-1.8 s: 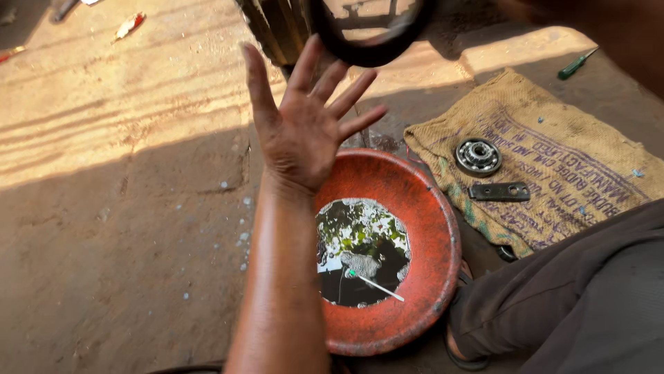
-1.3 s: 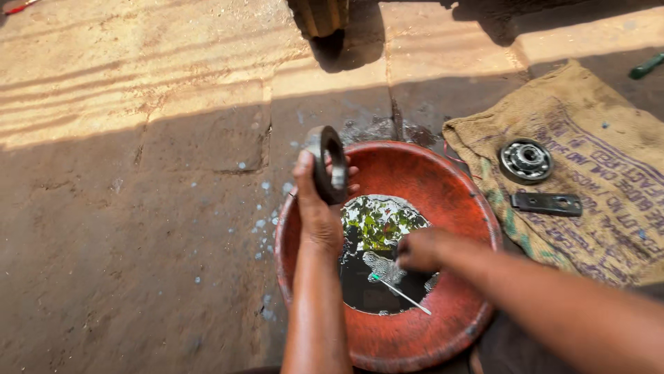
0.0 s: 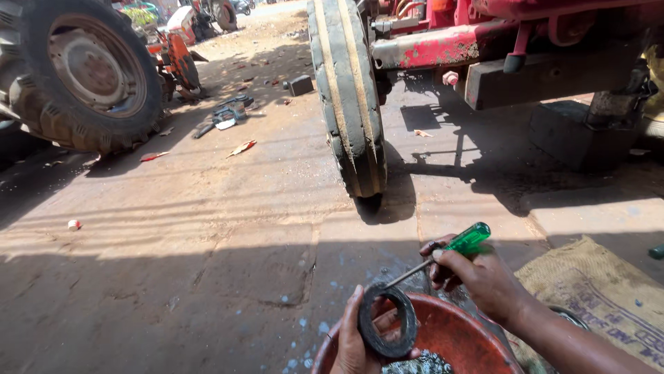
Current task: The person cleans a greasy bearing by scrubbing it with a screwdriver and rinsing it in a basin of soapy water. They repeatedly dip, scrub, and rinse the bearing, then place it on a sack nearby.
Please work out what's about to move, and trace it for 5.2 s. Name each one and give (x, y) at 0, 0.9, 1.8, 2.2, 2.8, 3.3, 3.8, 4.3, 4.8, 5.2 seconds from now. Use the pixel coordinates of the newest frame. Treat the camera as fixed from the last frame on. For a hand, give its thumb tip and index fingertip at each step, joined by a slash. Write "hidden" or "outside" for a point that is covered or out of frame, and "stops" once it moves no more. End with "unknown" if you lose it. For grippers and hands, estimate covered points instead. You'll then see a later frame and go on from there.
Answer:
dark metal bearing ring: (387, 321) (396, 331) (380, 319) (378, 322) (375, 344) outside outside (373, 353) outside (386, 340)
green-handled screwdriver: (438, 258) (434, 266) (441, 286) (411, 305) (426, 325) outside outside (426, 366) (423, 349) (423, 349)
small dark scrubbing rag: hidden hidden hidden hidden hidden hidden hidden hidden outside (398, 325)
left hand: (352, 295)/(393, 299) (362, 303)/(400, 306) (349, 295)/(384, 298) (346, 299)/(385, 300) (357, 322)/(368, 324) (359, 373)/outside (352, 368)/outside (381, 362)/(369, 365) (387, 345)/(382, 359) (378, 321)/(388, 340)
right hand: (437, 256)/(424, 261) (437, 258)/(427, 278) (438, 277)/(436, 294) (412, 300)/(404, 307) (429, 305)/(427, 324) outside outside outside/(394, 372) outside (403, 327)/(399, 331)

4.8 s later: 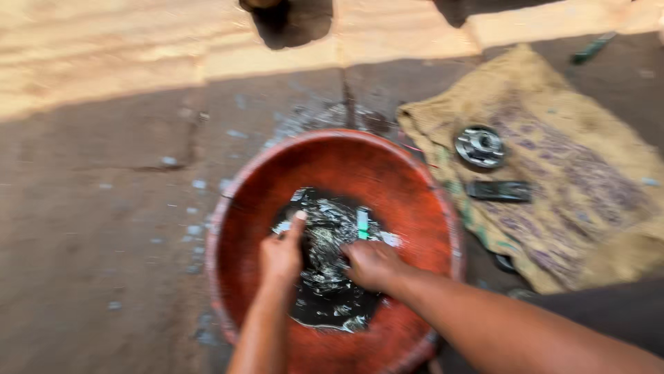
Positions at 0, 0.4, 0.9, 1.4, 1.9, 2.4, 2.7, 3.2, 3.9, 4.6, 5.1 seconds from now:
dark metal bearing ring: (306, 241) (302, 205) (298, 199) (335, 212) (336, 207) (338, 222) (329, 212) (303, 224) (308, 235) (312, 235) (305, 244)
small dark scrubbing rag: (334, 255) (324, 189) (300, 183) (347, 210) (353, 201) (346, 209) (342, 215) (367, 209) (373, 225) (318, 251) (304, 227)
left hand: (305, 209)/(303, 221) (288, 185)/(307, 203) (278, 190)/(301, 214) (308, 205)/(331, 215) (299, 201)/(317, 201) (310, 187)/(338, 220) (288, 192)/(322, 211) (309, 221)/(313, 238) (267, 222)/(291, 231) (290, 231)/(294, 230) (291, 238)/(295, 237)
right hand: (350, 259)/(344, 244) (323, 189)/(318, 193) (307, 182)/(307, 169) (346, 176)/(327, 193) (365, 175)/(345, 186) (331, 189)/(334, 184) (363, 191)/(354, 211) (364, 213)/(371, 189) (370, 251)/(369, 226) (314, 261)/(315, 249) (305, 236)/(311, 230)

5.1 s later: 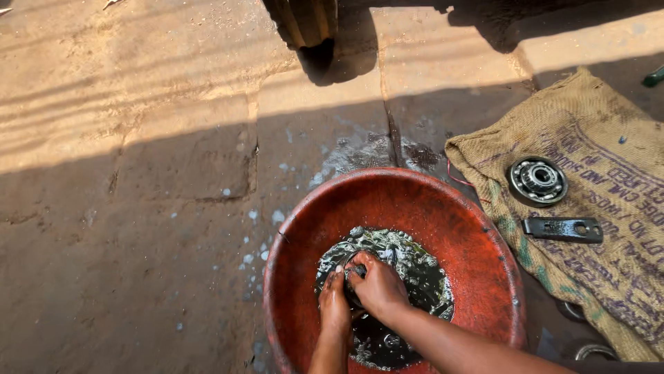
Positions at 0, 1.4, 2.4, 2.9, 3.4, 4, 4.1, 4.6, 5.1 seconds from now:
dark metal bearing ring: (355, 287) (367, 288) (343, 285) (379, 274) (372, 292) (373, 276) (364, 282) (355, 270) (377, 313)
small dark scrubbing rag: (356, 271) (418, 253) (395, 260) (391, 238) (356, 262) (389, 249) (383, 262) (418, 278) (417, 258)
left hand: (342, 280)/(344, 277) (360, 290)/(334, 287) (315, 264)/(336, 281) (345, 259)/(365, 270) (338, 255)/(360, 264) (350, 256)/(357, 268) (346, 257)/(356, 269) (339, 261)/(337, 265) (369, 282)/(356, 287)
right hand: (357, 281)/(363, 274) (424, 263)/(423, 253) (387, 264)/(390, 250) (378, 244)/(383, 235) (361, 261)/(365, 255) (380, 255)/(387, 249) (384, 262)/(391, 260) (417, 276)/(424, 276) (427, 279)/(419, 254)

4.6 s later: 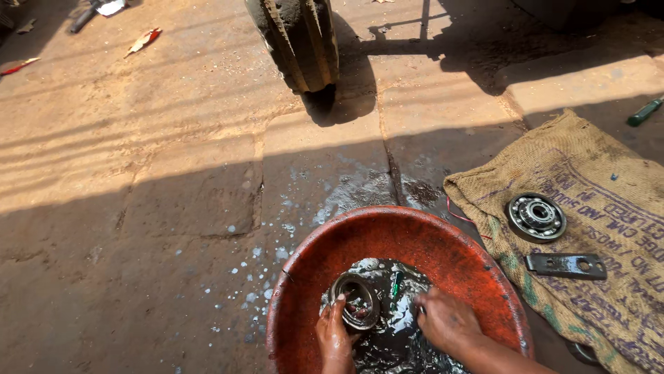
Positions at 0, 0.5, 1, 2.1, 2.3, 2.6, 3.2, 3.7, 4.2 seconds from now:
dark metal bearing ring: (355, 301) (378, 346) (369, 340) (369, 309) (367, 297) (368, 306) (369, 292) stops
small dark scrubbing rag: (417, 309) (416, 288) (366, 319) (368, 277) (357, 268) (355, 270) (368, 283) (374, 282) hidden
left hand: (339, 292)/(337, 296) (370, 313)/(356, 319) (341, 302)/(360, 317) (337, 278)/(354, 295) (338, 275)/(355, 293) (336, 274)/(354, 286) (326, 271)/(352, 291) (357, 268)/(363, 280) (353, 272)/(362, 280)
right hand: (416, 307)/(423, 307) (426, 310)/(418, 284) (363, 316)/(364, 305) (365, 278)/(370, 277) (366, 278)/(368, 275) (364, 278)/(370, 275) (382, 270)/(376, 276) (377, 265)/(376, 269) (388, 274)/(381, 268)

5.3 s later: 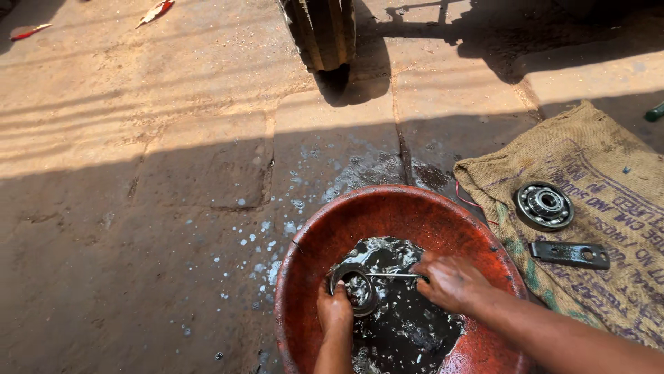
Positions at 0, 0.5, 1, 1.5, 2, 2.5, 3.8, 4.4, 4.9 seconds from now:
dark metal bearing ring: (353, 290) (355, 294) (356, 293) (358, 293) (354, 287) (358, 279) (395, 294) (369, 290) (368, 294)
green-handled screwdriver: (411, 276) (400, 267) (384, 262) (406, 268) (392, 307) (406, 286) hidden hidden hidden
small dark scrubbing rag: hidden hidden hidden hidden hidden hidden (389, 270) (365, 274) (419, 257)
left hand: (339, 283)/(325, 280) (340, 281)/(329, 277) (344, 280)/(333, 275) (345, 281)/(334, 274) (344, 281)/(337, 269) (348, 272)/(342, 260) (353, 261)/(381, 277) (345, 258)/(374, 268) (350, 267)/(366, 271)
right hand: (419, 283)/(415, 269) (411, 272)/(399, 259) (408, 266)/(392, 254) (425, 269)/(413, 264) (414, 315)/(405, 307) (425, 292)/(421, 286) (387, 263)/(383, 257) (373, 269)/(370, 263) (429, 252)/(428, 242)

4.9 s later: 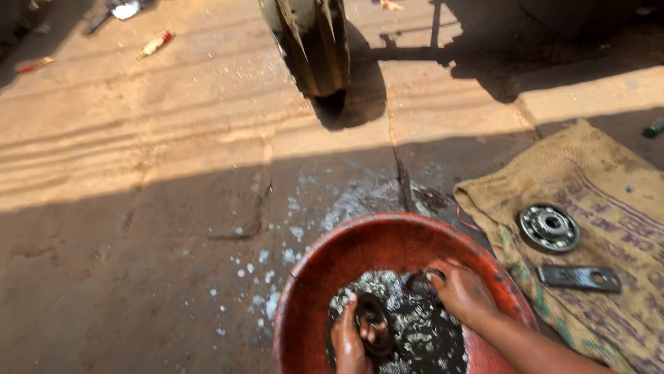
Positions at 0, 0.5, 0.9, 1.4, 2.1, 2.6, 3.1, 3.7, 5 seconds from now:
dark metal bearing ring: (371, 324) (372, 353) (384, 342) (379, 294) (364, 282) (354, 274) (374, 284) (378, 272) (387, 260)
small dark scrubbing rag: (423, 283) (406, 296) (388, 288) (378, 273) (390, 306) (381, 281) (386, 264) (380, 277) (395, 259)
left hand: (352, 295)/(368, 298) (372, 333)/(363, 343) (362, 299)/(377, 324) (351, 265)/(365, 289) (332, 255)/(346, 266) (335, 247)/(345, 247) (370, 250)/(374, 255) (357, 254)/(374, 250) (365, 242)/(384, 229)
right hand: (433, 278)/(432, 267) (428, 326)/(405, 297) (384, 294)/(381, 282) (383, 279)/(383, 266) (377, 300)/(386, 291) (393, 281)/(371, 249) (389, 276)/(387, 249) (375, 287)/(375, 278) (390, 267)/(389, 252)

